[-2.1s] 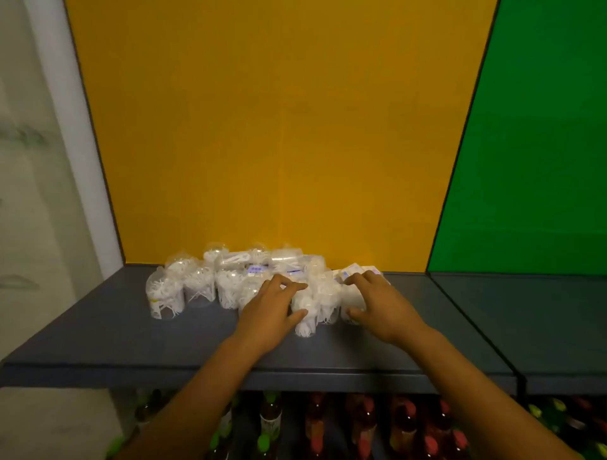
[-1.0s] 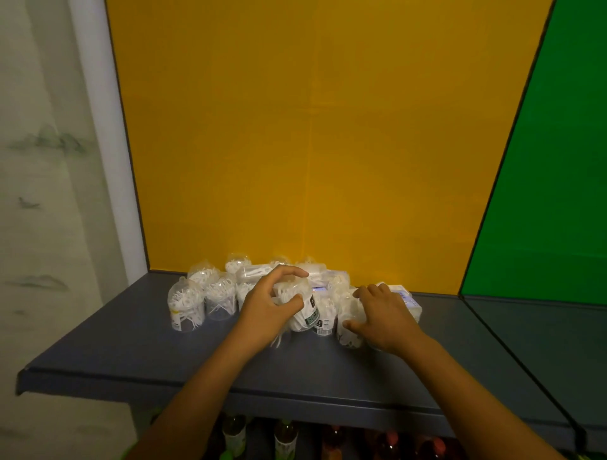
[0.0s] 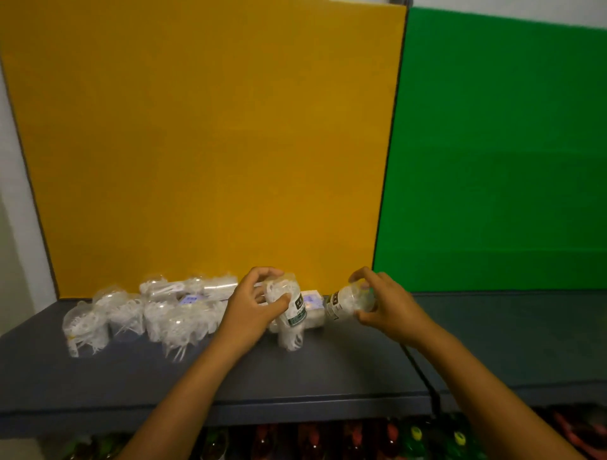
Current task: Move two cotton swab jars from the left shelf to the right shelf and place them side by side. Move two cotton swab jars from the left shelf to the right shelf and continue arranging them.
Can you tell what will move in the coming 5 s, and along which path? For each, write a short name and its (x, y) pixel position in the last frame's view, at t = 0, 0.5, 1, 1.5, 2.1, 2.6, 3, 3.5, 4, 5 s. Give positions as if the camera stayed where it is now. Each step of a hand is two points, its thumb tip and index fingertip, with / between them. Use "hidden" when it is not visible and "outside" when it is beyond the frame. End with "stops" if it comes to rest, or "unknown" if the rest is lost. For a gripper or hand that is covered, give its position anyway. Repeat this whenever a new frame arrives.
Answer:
small clear swab jar with black label: (287, 302) (403, 319) (413, 286) (406, 285) (411, 286) stops
small clear swab jar with black label: (349, 302) (458, 319) (460, 291) (442, 283) (436, 282) (431, 287) (429, 289) (434, 286) stops
left hand: (291, 295)/(283, 275) (404, 309)/(410, 292) (413, 279)/(418, 268) (404, 281)/(409, 271) (411, 283)/(416, 274) (413, 284)/(406, 269) (403, 296)/(390, 284) (402, 293)/(390, 281) (367, 309)/(351, 291) (176, 344)/(155, 323)
right hand: (354, 315)/(351, 283) (463, 326)/(468, 302) (466, 295)/(472, 269) (445, 283)/(454, 262) (442, 280)/(449, 262) (438, 285)/(443, 267) (438, 287)/(441, 272) (443, 276)/(443, 260) (404, 297)/(399, 270) (240, 313)/(241, 283)

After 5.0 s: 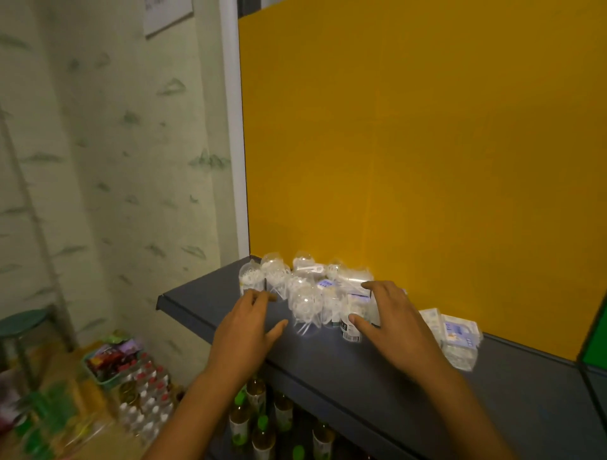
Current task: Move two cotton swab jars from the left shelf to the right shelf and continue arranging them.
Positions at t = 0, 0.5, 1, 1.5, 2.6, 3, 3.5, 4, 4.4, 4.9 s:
wide clear domed swab jar: (306, 308) (306, 308) (306, 305) (293, 261) (360, 278) (537, 350) outside outside outside outside
small clear swab jar with black label: (354, 280) (354, 280) (354, 280) (354, 281) (466, 303) outside outside outside outside outside
left hand: (287, 317)/(277, 292) (309, 298)/(303, 273) (311, 308)/(303, 281) (302, 259)/(293, 240) (377, 277)/(371, 249) (576, 353)/(546, 297) outside outside outside/(605, 315) outside
right hand: (350, 311)/(361, 281) (352, 289)/(361, 267) (354, 293)/(364, 273) (346, 284)/(349, 259) (452, 303)/(480, 281) outside outside outside outside outside

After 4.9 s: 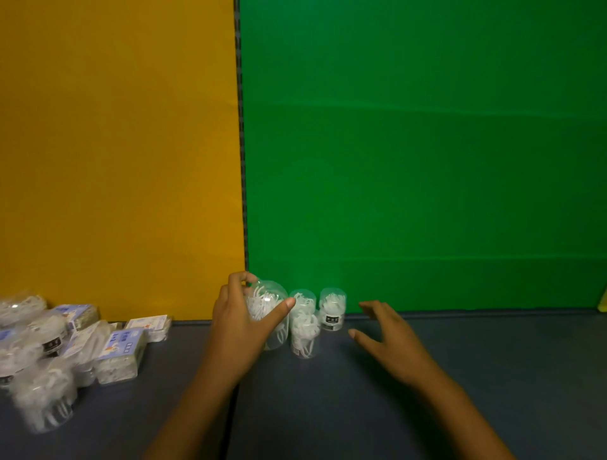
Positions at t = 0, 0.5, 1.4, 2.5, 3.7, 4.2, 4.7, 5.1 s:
wide clear domed swab jar: (267, 314) (401, 350) (410, 306) (409, 312) stops
left hand: (293, 303)/(258, 278) (446, 341)/(395, 316) (442, 297)/(401, 289) (438, 411)/(385, 354) unknown
right hand: (349, 329)/(358, 302) (488, 361)/(486, 327) (462, 317)/(462, 296) (486, 391)/(471, 337) outside outside outside outside

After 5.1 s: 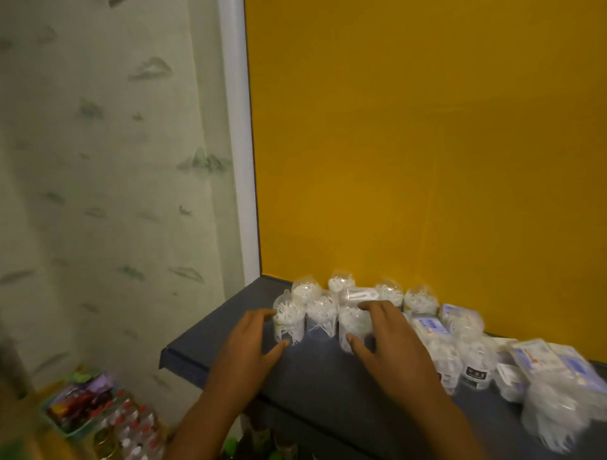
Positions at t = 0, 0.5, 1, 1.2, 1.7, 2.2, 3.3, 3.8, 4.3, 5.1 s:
wide clear swab jar with white and yellow label: (288, 319) (289, 315) (283, 305) (271, 299) (269, 297) (299, 297) outside outside outside outside
wide clear domed swab jar: (354, 327) (356, 324) (357, 324) (354, 323) (355, 324) (416, 319) hidden hidden hidden outside
left hand: (292, 337)/(279, 308) (289, 316)/(286, 283) (285, 300)/(274, 270) (274, 290)/(266, 271) (271, 291)/(265, 267) (304, 287)/(297, 260) outside outside outside outside
right hand: (351, 331)/(361, 302) (339, 318)/(352, 296) (338, 311)/(353, 290) (330, 305)/(345, 290) (328, 312)/(356, 296) (396, 320)/(420, 286) unknown

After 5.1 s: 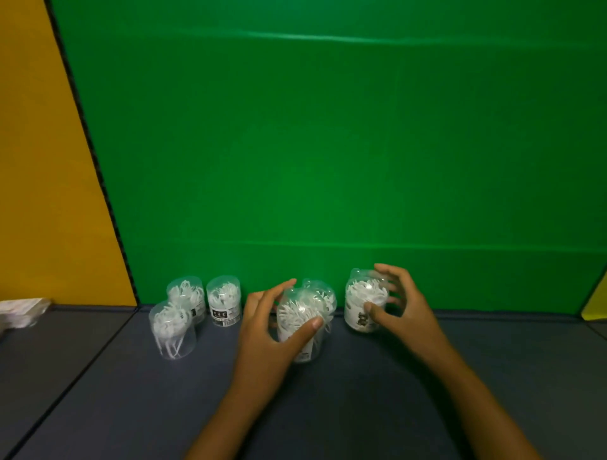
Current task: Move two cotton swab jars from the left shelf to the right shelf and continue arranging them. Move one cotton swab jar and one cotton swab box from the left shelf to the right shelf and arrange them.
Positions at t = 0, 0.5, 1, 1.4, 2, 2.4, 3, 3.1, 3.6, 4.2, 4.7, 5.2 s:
wide clear swab jar with white and yellow label: (300, 325) (306, 329) (312, 335) stops
left hand: (317, 322)/(294, 280) (324, 330)/(296, 294) (332, 337)/(299, 308) (332, 342)/(295, 303) (230, 311)/(206, 270) outside outside outside outside outside outside outside
right hand: (363, 308)/(373, 269) (359, 315)/(363, 280) (379, 313)/(391, 284) (374, 318)/(386, 293) (333, 298)/(353, 259) (79, 401)/(135, 320) outside outside outside outside outside outside

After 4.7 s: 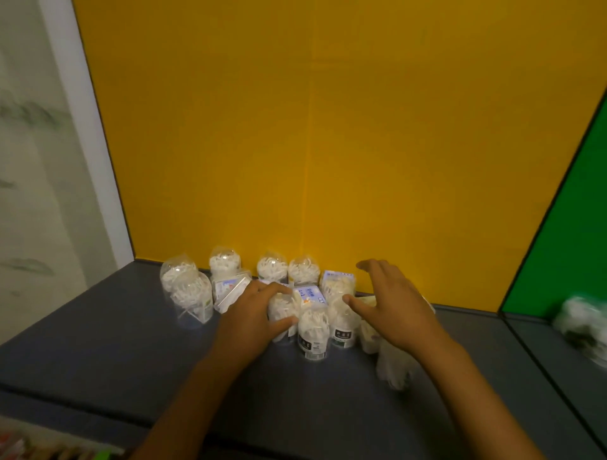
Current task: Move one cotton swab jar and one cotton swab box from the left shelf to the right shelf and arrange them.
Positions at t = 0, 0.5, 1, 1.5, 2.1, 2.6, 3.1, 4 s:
small clear swab jar with black label: (282, 317) (253, 295) (224, 309) (348, 315) outside outside outside outside
small clear swab jar with black label: (313, 334) (316, 332) (312, 328) (434, 313) outside outside outside outside
left hand: (297, 317)/(291, 289) (250, 287)/(255, 266) (218, 295)/(219, 282) (349, 294)/(337, 277) outside outside outside outside
right hand: (344, 293)/(356, 263) (307, 310)/(319, 293) (294, 332)/(304, 295) (447, 318)/(451, 271) outside outside outside outside

